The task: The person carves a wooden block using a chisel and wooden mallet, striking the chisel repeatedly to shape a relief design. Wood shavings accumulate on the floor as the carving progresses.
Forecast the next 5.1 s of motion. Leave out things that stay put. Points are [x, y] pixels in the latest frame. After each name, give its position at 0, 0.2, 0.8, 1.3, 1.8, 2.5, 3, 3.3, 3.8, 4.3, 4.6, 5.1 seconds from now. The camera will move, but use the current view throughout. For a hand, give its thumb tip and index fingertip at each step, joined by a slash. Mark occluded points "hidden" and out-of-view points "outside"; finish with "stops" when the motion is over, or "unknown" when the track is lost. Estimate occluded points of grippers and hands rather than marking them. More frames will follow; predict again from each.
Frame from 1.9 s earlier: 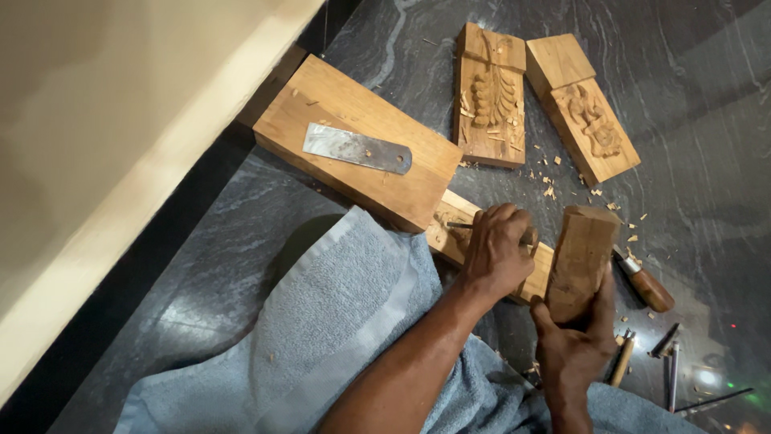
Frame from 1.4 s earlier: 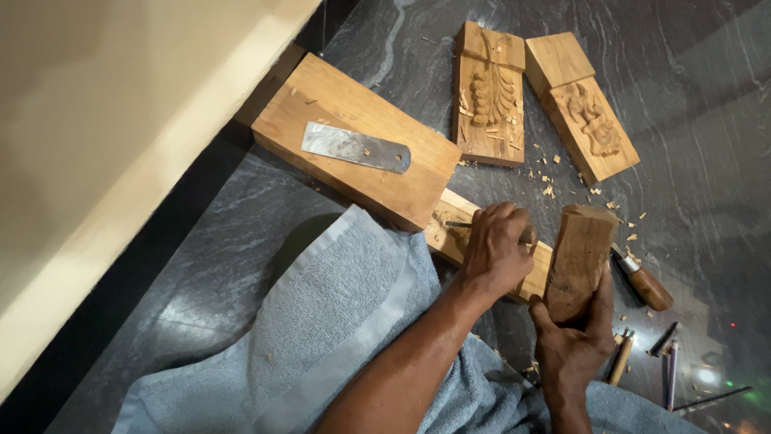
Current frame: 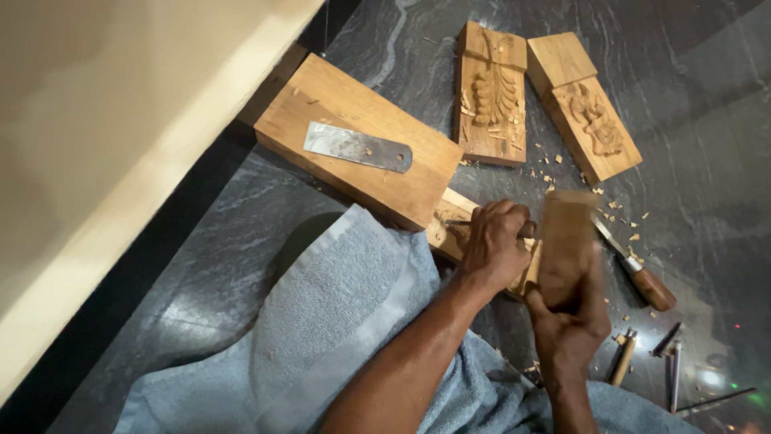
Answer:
wooden mallet: [565, 253] [560, 251] [572, 252] [618, 283] [616, 281] [586, 283] [576, 262] [574, 250] [587, 273] [588, 282] [582, 284] [641, 309]
thin metal carving chisel: [466, 223] [465, 223] [470, 219] [471, 230] [470, 228] [486, 236] [455, 242] [453, 250] [386, 195] [305, 128] [306, 116] [500, 251]
pale wooden plank with partly carved relief: [463, 234] [463, 234] [463, 234] [463, 234] [463, 234] [463, 234] [478, 233] [478, 232] [496, 245] [496, 256] [490, 261] [479, 254]
large plain wooden block: [358, 140] [358, 140] [358, 140] [358, 140] [358, 140] [358, 140] [358, 140] [358, 140] [358, 140] [360, 158] [361, 164] [360, 158]
left hand: [517, 240]/[523, 230] [518, 236]/[523, 227] [532, 248]/[537, 236] [516, 253]/[532, 248] [513, 262]/[527, 254] [529, 273]/[536, 268] [506, 264]/[508, 220] [510, 263]/[506, 226] [478, 149]/[479, 154] [398, 175]/[371, 131] [402, 163]/[376, 119] [547, 277]/[555, 271]
right hand: [531, 290]/[595, 244] [533, 288]/[596, 243] [538, 288]/[606, 249] [573, 299]/[615, 280] [566, 303]/[623, 277] [546, 300]/[586, 281] [543, 280]/[571, 275] [542, 267]/[567, 258] [546, 278]/[571, 280] [544, 290]/[570, 286] [541, 293]/[573, 298] [610, 322]/[615, 326]

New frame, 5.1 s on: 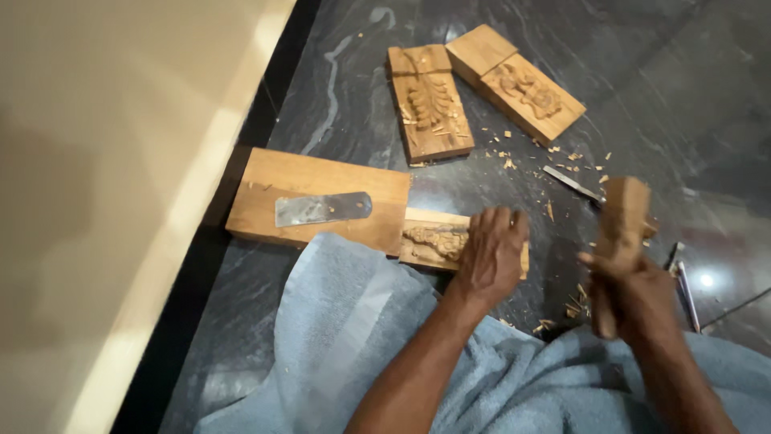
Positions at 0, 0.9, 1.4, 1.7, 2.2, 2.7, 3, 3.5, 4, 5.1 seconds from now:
wooden mallet: [619, 241] [602, 278] [597, 278] [559, 284] [548, 283] [551, 279] [554, 278] [536, 276] [555, 273] [543, 250]
thin metal carving chisel: [464, 234] [452, 239] [452, 240] [448, 242] [448, 242] [449, 240] [447, 240] [448, 240] [449, 238] hidden
left hand: [510, 243]/[517, 235] [499, 245]/[504, 237] [493, 248]/[504, 250] [492, 253]/[502, 254] [488, 252]/[503, 254] [492, 253]/[508, 247] [488, 249]/[504, 249] [494, 251]/[504, 250] [494, 248]/[503, 247] [445, 161]/[439, 149]
right hand: [592, 263]/[604, 264] [571, 299]/[580, 296] [564, 309]/[577, 295] [524, 317]/[558, 290] [516, 320]/[552, 284] [519, 316]/[556, 280] [521, 314]/[556, 275] [513, 322]/[560, 272] [526, 308]/[570, 263] [518, 280]/[541, 260]

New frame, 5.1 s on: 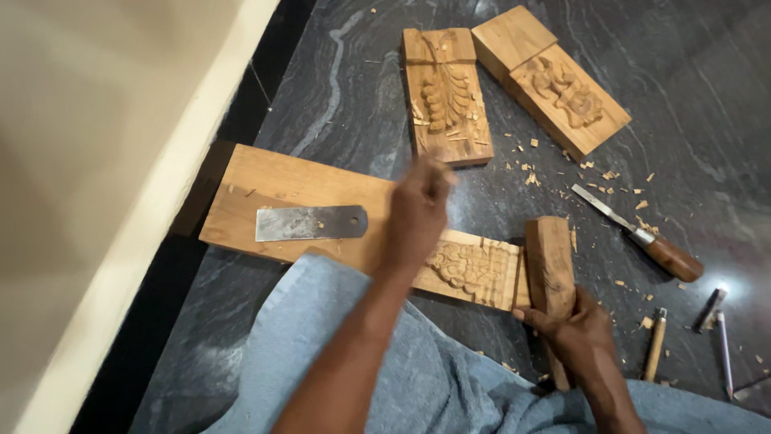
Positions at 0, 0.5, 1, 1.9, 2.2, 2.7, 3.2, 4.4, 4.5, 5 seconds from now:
wooden mallet: [551, 280] [561, 272] [567, 276] [578, 273] [605, 266] [609, 264] stops
thin metal carving chisel: hidden [461, 241] [451, 242] [444, 244] [444, 244] [442, 243] [441, 244] stops
pale wooden plank with partly carved relief: [466, 268] [446, 253] [442, 255] [420, 256] stops
left hand: [452, 175]/[447, 158] [522, 253]/[522, 242] [513, 235]/[510, 230] [511, 242]/[505, 232] [507, 241]/[506, 233] [506, 238]/[503, 231] [506, 238]/[501, 232] [507, 237]/[501, 228] [507, 236]/[501, 229] [503, 225]/[495, 223]
right hand: [519, 312]/[547, 288] [531, 306]/[552, 286] [546, 298]/[549, 293] [548, 298]/[562, 291] [560, 291]/[590, 285] [561, 292]/[594, 284] [563, 291]/[605, 284] stops

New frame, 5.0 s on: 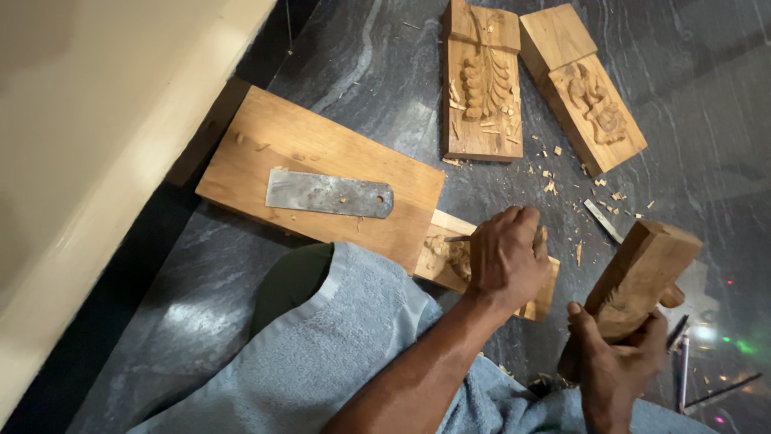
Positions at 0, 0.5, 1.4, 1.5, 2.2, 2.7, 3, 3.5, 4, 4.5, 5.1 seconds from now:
wooden mallet: [636, 287] [597, 259] [605, 265] [579, 264] [581, 274] [579, 273] [565, 276] [614, 280] [614, 280] [588, 268] [594, 268]
left hand: [541, 234]/[534, 230] [537, 239]/[534, 235] [533, 251]/[532, 243] [534, 250]/[535, 243] [532, 250]/[534, 246] [531, 249]/[533, 246] [526, 244]/[531, 240] [536, 244]/[540, 251] [532, 235]/[535, 242] [527, 243]/[530, 243] [528, 245]/[532, 243]
right hand: [578, 309]/[622, 306] [561, 296]/[636, 247] [556, 296]/[619, 260] [546, 304]/[605, 263] [549, 310]/[595, 274] [546, 311]/[586, 275] [540, 318]/[583, 277] [567, 308]/[616, 273] [566, 309]/[619, 275] [552, 306]/[614, 260] [549, 302]/[609, 268]

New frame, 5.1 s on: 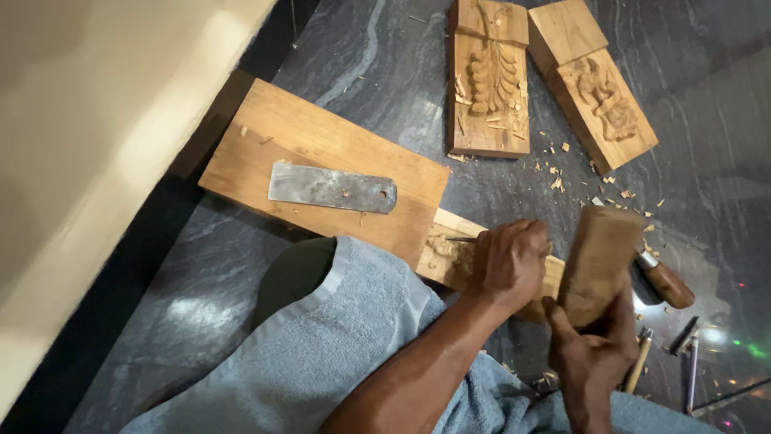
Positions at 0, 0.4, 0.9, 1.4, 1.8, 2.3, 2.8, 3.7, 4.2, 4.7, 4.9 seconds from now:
wooden mallet: [599, 270] [592, 273] [580, 272] [621, 277] [615, 276] [602, 269] [620, 269] [603, 259] [589, 259] [609, 259] [628, 264]
right hand: [552, 304]/[614, 271] [550, 306]/[613, 269] [546, 306]/[610, 267] [572, 304]/[630, 272] [566, 304]/[627, 273] [555, 303]/[619, 264] [570, 298]/[641, 265] [565, 293]/[623, 260] [556, 297]/[596, 268] [568, 293]/[626, 259] [580, 294]/[637, 262]

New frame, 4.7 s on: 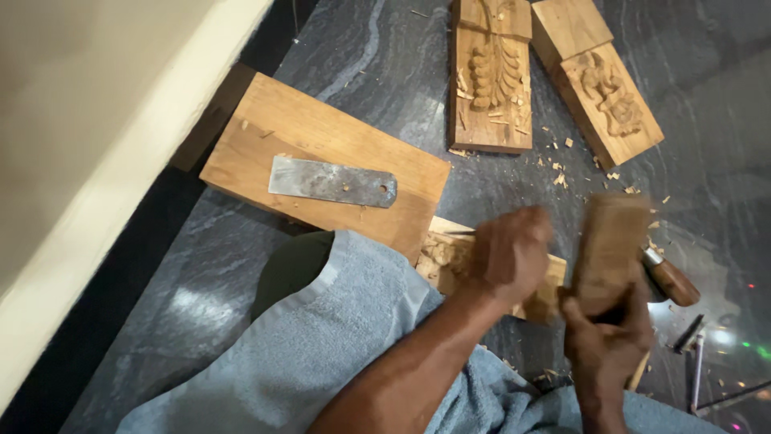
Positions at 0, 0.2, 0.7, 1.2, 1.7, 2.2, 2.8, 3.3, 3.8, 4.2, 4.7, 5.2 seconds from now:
wooden mallet: [610, 258] [629, 263] [623, 261] [602, 254] [633, 257] [632, 265] [638, 265] [575, 263] [589, 269] [516, 226] [535, 221] [575, 281]
thin metal carving chisel: [465, 233] [471, 242] [463, 241] [463, 240] [474, 241] [458, 244] [455, 242] [450, 243] [488, 234] [512, 243] [503, 239] [490, 209]
pale wooden plank with partly carved relief: [464, 263] [464, 263] [464, 263] [464, 263] [464, 263] [464, 263] [464, 263] [464, 263] [464, 263] [472, 256] [472, 231] [477, 230]
left hand: [539, 247]/[539, 235] [544, 241]/[547, 240] [535, 231]/[534, 234] [531, 234]/[533, 229] [550, 244]/[549, 247] [530, 240]/[527, 238] [526, 241]/[524, 242] [528, 245]/[525, 231] [574, 266]/[568, 261] [605, 293]/[610, 278] [583, 282]/[582, 272] [558, 224]/[565, 217]
right hand: [569, 292]/[627, 258] [581, 293]/[639, 261] [575, 290]/[632, 258] [564, 293]/[631, 251] [581, 290]/[647, 259] [582, 295]/[646, 268] [582, 294]/[651, 267] [557, 304]/[619, 256] [552, 291]/[593, 275] [541, 293]/[551, 277] [509, 301]/[529, 287] [536, 297]/[549, 288]

